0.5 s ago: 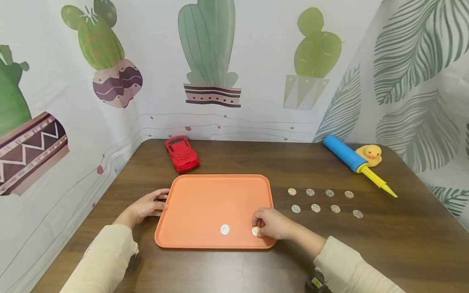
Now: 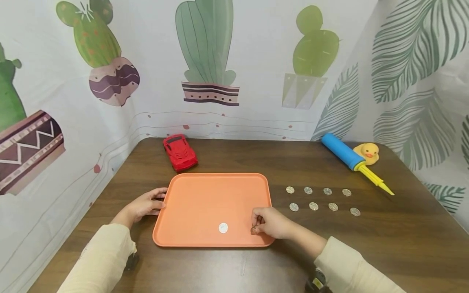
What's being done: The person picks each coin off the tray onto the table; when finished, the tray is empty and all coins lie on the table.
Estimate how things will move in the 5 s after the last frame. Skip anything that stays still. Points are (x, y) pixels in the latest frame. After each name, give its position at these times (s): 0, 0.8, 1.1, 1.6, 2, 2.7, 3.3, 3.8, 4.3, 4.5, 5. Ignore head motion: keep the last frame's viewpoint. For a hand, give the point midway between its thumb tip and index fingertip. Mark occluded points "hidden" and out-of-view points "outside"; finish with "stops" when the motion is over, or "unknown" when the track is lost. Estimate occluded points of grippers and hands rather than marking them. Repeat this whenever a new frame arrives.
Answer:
gold coin: (254, 230) (286, 223) (298, 225) (299, 229) stops
right hand: (256, 230) (289, 223) (301, 225) (302, 228) (301, 229) (290, 221) (257, 219) (235, 223) (225, 227) stops

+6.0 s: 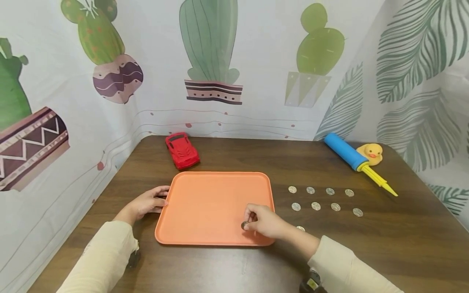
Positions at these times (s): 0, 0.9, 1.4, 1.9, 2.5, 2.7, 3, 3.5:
silver coin: (245, 225) (300, 218) (318, 225) (322, 231) (325, 232) (324, 232) (325, 232) hidden
right hand: (247, 227) (302, 220) (321, 225) (325, 230) stops

